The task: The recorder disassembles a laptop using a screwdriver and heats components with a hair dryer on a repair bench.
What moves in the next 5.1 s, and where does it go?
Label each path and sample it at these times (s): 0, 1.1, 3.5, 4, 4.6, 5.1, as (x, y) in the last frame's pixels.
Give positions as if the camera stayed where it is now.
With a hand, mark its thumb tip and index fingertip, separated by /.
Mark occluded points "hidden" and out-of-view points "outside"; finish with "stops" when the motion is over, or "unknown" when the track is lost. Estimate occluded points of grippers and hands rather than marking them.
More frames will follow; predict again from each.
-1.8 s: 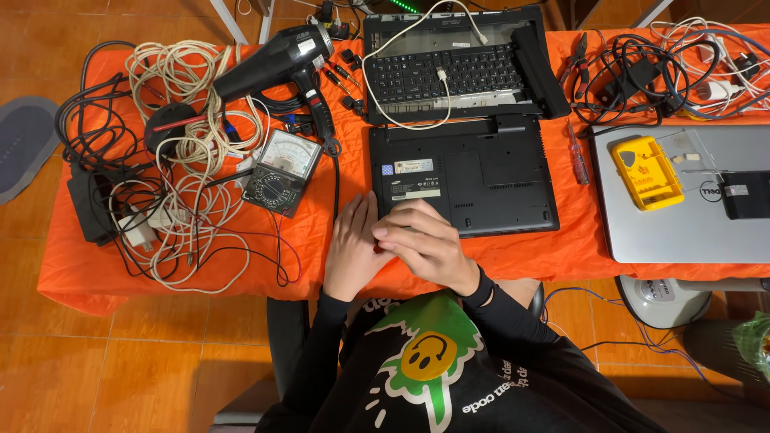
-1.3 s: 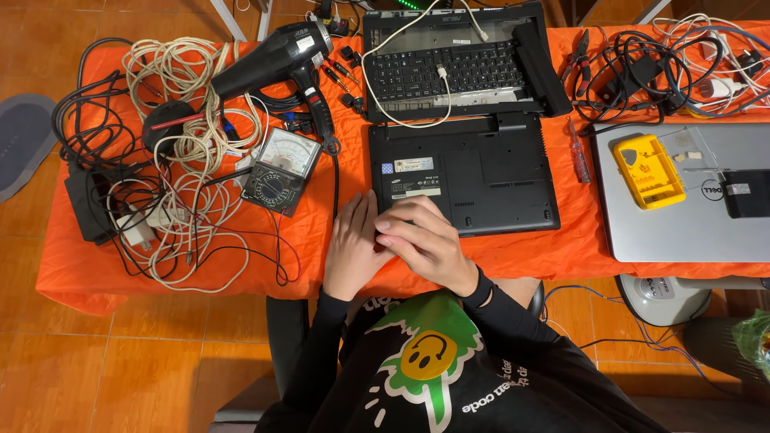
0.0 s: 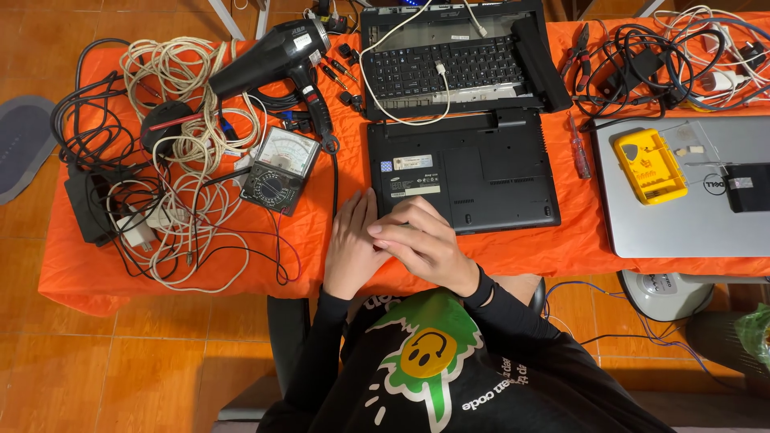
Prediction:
yellow-handled long screwdriver: hidden (716, 202) hidden (720, 216) (725, 169) (725, 164)
left hand: (396, 238)/(374, 197) (415, 238)/(357, 191) (356, 251)/(369, 247) (349, 251)/(361, 246) stops
right hand: (376, 243)/(373, 230) (753, 207)/(722, 207) unknown

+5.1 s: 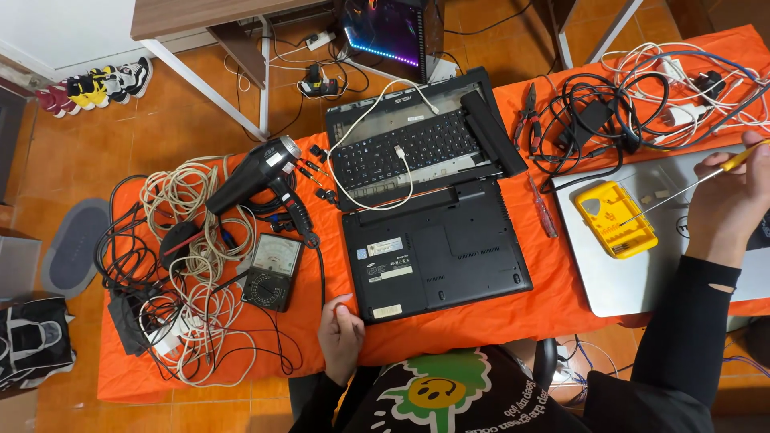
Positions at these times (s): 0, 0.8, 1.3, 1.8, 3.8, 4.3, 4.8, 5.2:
yellow-handled long screwdriver: (719, 171) (757, 148) (717, 172) (684, 191) hidden hidden (615, 142) (538, 151)
left hand: (343, 309)/(353, 298) (352, 314)/(346, 297) (397, 323)/(363, 288) (399, 327)/(353, 287) (367, 229)/(348, 192) (381, 276)/(357, 202) stops
right hand: (760, 166)/(739, 156) outside outside outside unknown

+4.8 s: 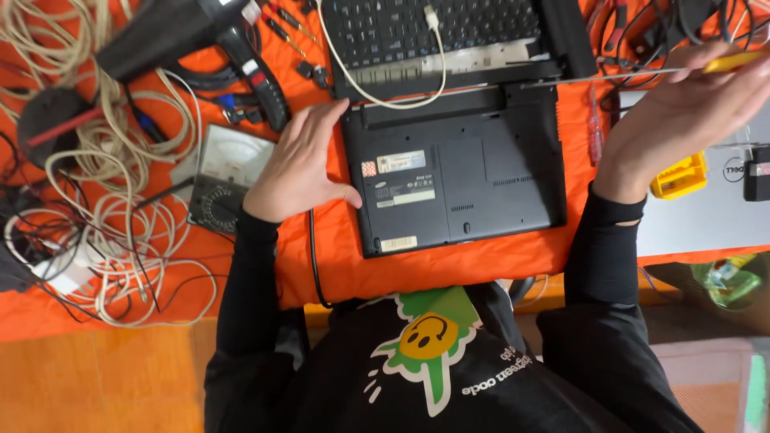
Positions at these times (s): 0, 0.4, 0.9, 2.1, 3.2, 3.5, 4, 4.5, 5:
yellow-handled long screwdriver: (692, 70) (621, 71) (504, 97) (488, 101) (490, 102) (488, 107) (462, 114) (440, 120) (434, 125)
left hand: (363, 210)/(341, 100) (363, 209)/(340, 101) (366, 204)/(336, 102) (369, 195)/(336, 101) (370, 200)/(333, 100) (370, 202)/(332, 103) (374, 207)/(329, 115) stops
right hand: (757, 82)/(744, 56) (699, 62)/(671, 56) (564, 80)/(550, 70) (536, 79)/(518, 75) (540, 81)/(522, 76) (539, 85)/(521, 80) (504, 95)/(492, 95) (472, 97)/(467, 104) (466, 105)/(464, 108)

